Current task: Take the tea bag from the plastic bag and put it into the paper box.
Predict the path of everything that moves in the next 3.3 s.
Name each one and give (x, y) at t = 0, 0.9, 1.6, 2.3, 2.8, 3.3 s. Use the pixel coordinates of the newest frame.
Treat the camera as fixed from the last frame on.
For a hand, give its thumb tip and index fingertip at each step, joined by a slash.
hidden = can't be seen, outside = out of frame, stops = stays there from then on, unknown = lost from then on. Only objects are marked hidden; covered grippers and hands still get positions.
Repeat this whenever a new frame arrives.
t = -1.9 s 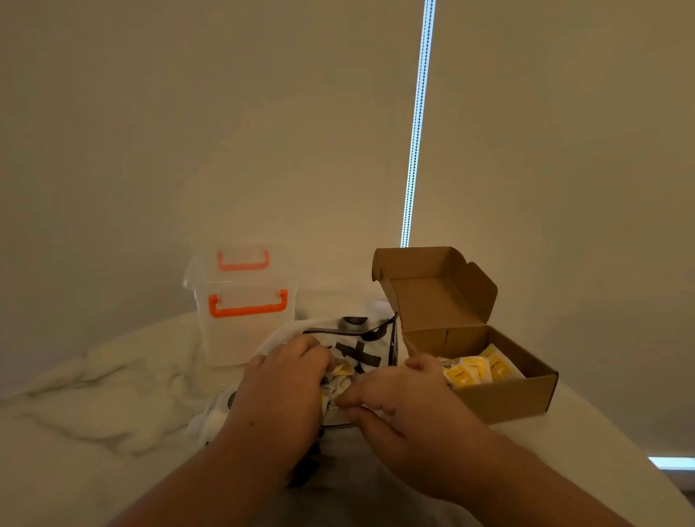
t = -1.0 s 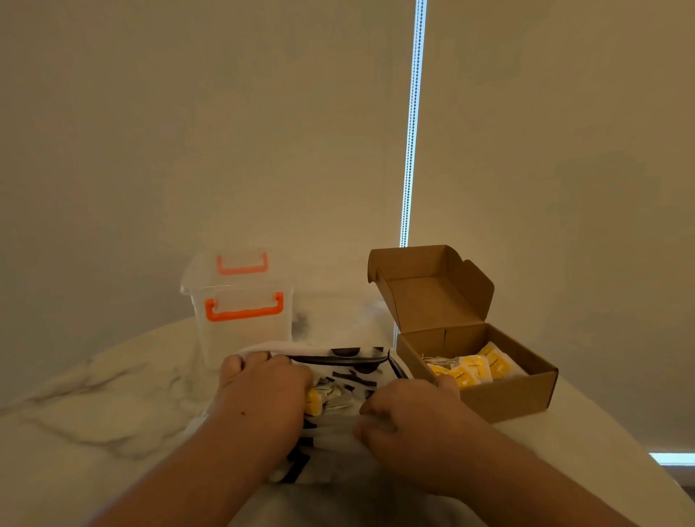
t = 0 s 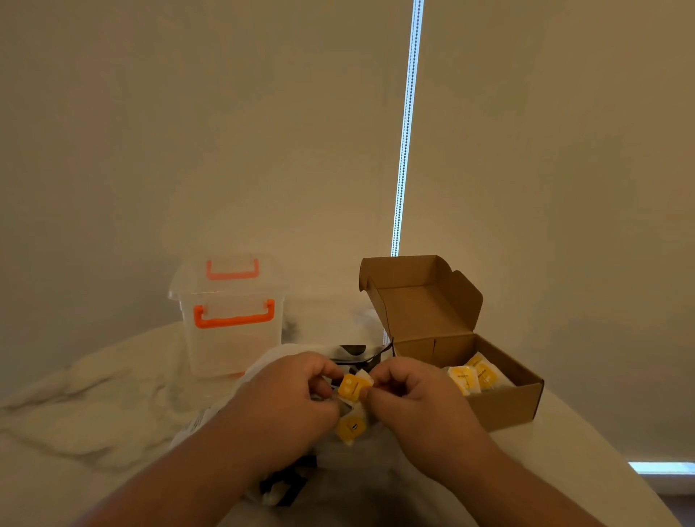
white plastic bag with black print: (315, 440) (334, 408) (336, 408) (311, 404) (304, 411) (295, 414)
tea bag with yellow tag: (354, 393) (468, 377) (476, 393) (467, 379) stops
left hand: (348, 399)/(352, 380) (332, 396)/(345, 347) (332, 396)/(346, 352) (332, 421)/(312, 320) (293, 378)/(292, 358) (275, 375)/(281, 377)
right hand: (361, 391)/(360, 394) (468, 346)/(465, 347) (470, 386)/(478, 381) (340, 390)/(317, 388) (308, 446)/(338, 449) (309, 440)/(332, 436)

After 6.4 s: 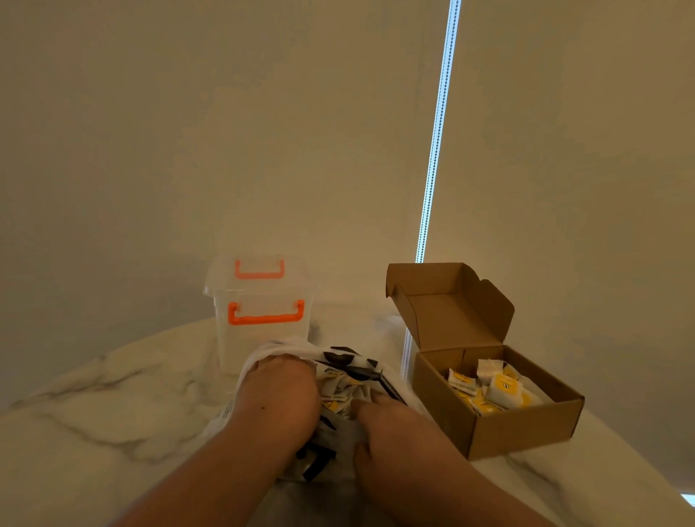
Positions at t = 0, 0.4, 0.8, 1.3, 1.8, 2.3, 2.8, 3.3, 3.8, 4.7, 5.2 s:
white plastic bag with black print: (328, 418) (320, 423) (349, 419) (349, 419) (349, 419) (335, 419) (349, 426) (349, 426) (359, 411) (349, 408) (337, 410)
tea bag with yellow tag: hidden hidden (373, 397) (464, 342) (477, 393) (477, 393) (477, 393) (477, 393) hidden hidden hidden
tea bag with yellow tag: hidden hidden hidden (361, 401) (360, 403) (363, 400) (358, 400) (378, 397) (451, 349) (488, 392) (488, 392)
left hand: (306, 386)/(300, 387) (305, 373)/(307, 378) (368, 399)/(374, 394) (349, 394)/(365, 374) (330, 381)/(360, 370) (358, 386)/(359, 376) (345, 398)/(343, 391) (365, 393)/(368, 390) (341, 383)/(360, 347) (333, 383)/(350, 366) (335, 375)/(331, 374)
right hand: (353, 441)/(345, 398) (347, 434)/(337, 395) (370, 403)/(373, 370) (472, 350)/(465, 345) (498, 353)/(481, 357) (368, 414)/(353, 402) (381, 415)/(364, 379) (372, 403)/(370, 364) (452, 356)/(467, 337) (385, 385)/(359, 383) (347, 431)/(351, 427)

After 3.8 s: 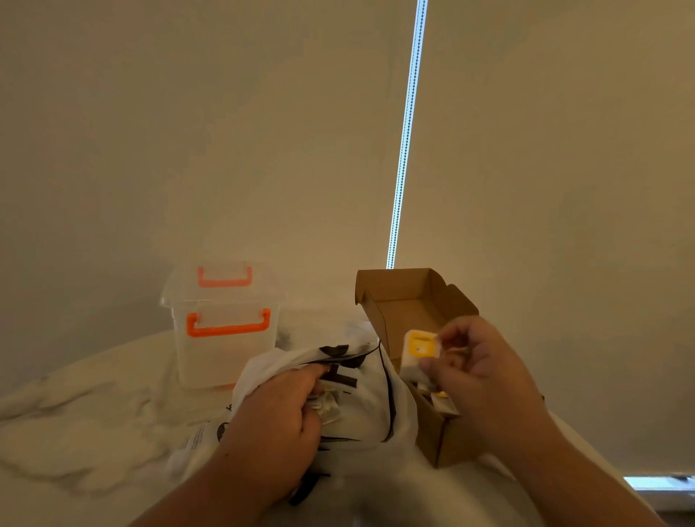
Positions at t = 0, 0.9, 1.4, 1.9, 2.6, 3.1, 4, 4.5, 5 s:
white plastic bag with black print: (328, 424) (317, 421) (305, 423) (307, 427) (328, 421) (331, 418) (316, 422) (320, 424) (316, 414)
tea bag with yellow tag: (419, 356) (455, 396) stops
tea bag with yellow tag: hidden hidden hidden hidden (361, 408) (439, 392) (439, 406) stops
left hand: (309, 395)/(329, 356) (301, 396)/(319, 376) (303, 386)/(299, 385) (319, 391)/(316, 388) (330, 395)/(341, 389) (323, 397)/(336, 374) (306, 384)/(307, 346) unknown
right hand: (419, 363)/(434, 344) (353, 396)/(325, 396) (315, 446)/(319, 441) (326, 415)/(324, 400) (369, 401)/(359, 383) (443, 382)/(432, 371) (323, 441)/(329, 428) (307, 468)/(342, 463) (312, 478)/(337, 445)

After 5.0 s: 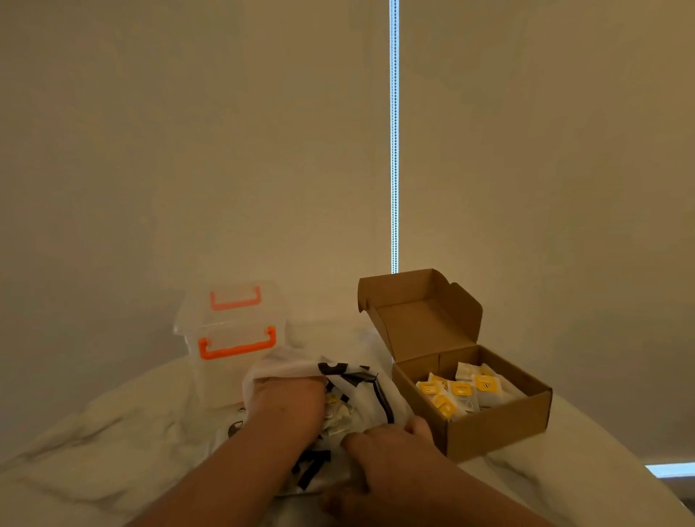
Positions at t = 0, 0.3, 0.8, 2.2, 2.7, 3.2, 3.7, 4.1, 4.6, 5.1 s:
white plastic bag with black print: (328, 424) (326, 426) (323, 427) (302, 424) (328, 429) (322, 425) (328, 427) (335, 421) (343, 413) (337, 412)
tea bag with yellow tag: hidden hidden hidden (361, 410) (457, 376) (459, 386) (462, 396) stops
left hand: (300, 396)/(293, 408) (307, 400)/(301, 415) (305, 392)/(301, 400) (353, 430)/(359, 416) (319, 405)/(331, 381) (311, 395)/(322, 356) (323, 395)/(332, 377) (326, 405)/(322, 377) (327, 388)/(328, 379) (320, 387)/(321, 377)
right hand: (324, 487)/(349, 453) (333, 486)/(347, 452) (314, 488)/(350, 461) (366, 418)/(363, 416) (467, 374)/(460, 365) (424, 364)/(418, 368) (349, 468)/(349, 444) (339, 481)/(355, 456) (346, 477)/(355, 453) (345, 471)/(352, 463)

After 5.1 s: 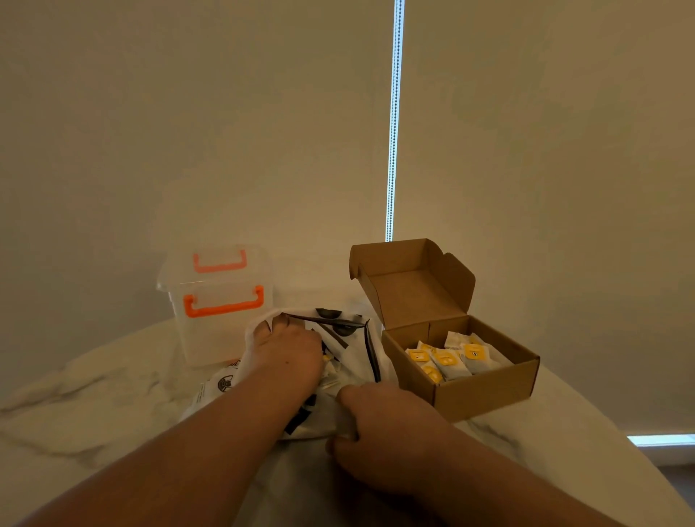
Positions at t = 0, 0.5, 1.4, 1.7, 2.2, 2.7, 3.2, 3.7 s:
white plastic bag with black print: (324, 375) (327, 393) (318, 380) (312, 381) (321, 382) (319, 384) (306, 378) (322, 376)
tea bag with yellow tag: hidden hidden hidden hidden hidden hidden (358, 356) (389, 343)
left hand: (307, 351)/(309, 342) (325, 350)/(328, 369) (312, 340)/(322, 302) (298, 335)/(310, 306) (313, 362)/(314, 352) (315, 355)/(316, 358) (351, 361)/(355, 361) (336, 367)/(338, 371)
right hand: (329, 431)/(336, 423) (329, 393)/(334, 358) (479, 338)/(468, 332) (468, 328)/(458, 322) (325, 394)/(323, 380) (326, 398)/(322, 371) (362, 360)/(358, 334) (400, 351)/(387, 355)

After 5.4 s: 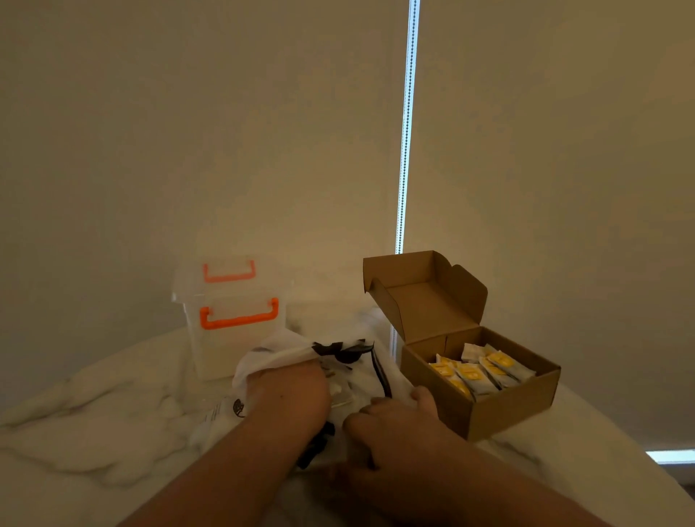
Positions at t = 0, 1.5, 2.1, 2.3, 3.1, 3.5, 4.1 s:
white plastic bag with black print: (331, 404) (335, 396) (347, 393) (346, 394) (332, 401) (331, 407) (330, 410)
tea bag with yellow tag: hidden (379, 373) (460, 369) (461, 377) stops
left hand: (314, 380)/(306, 380) (381, 389)/(379, 380) (355, 379)/(363, 359) (344, 372)/(356, 354) (327, 370)/(327, 374) (327, 387)/(330, 382) (335, 369)/(343, 365)
right hand: (331, 463)/(354, 440) (383, 375)/(366, 371) (467, 362)/(456, 352) (464, 377)/(446, 362) (344, 437)/(350, 421) (337, 443)/(351, 431) (357, 408)/(357, 368)

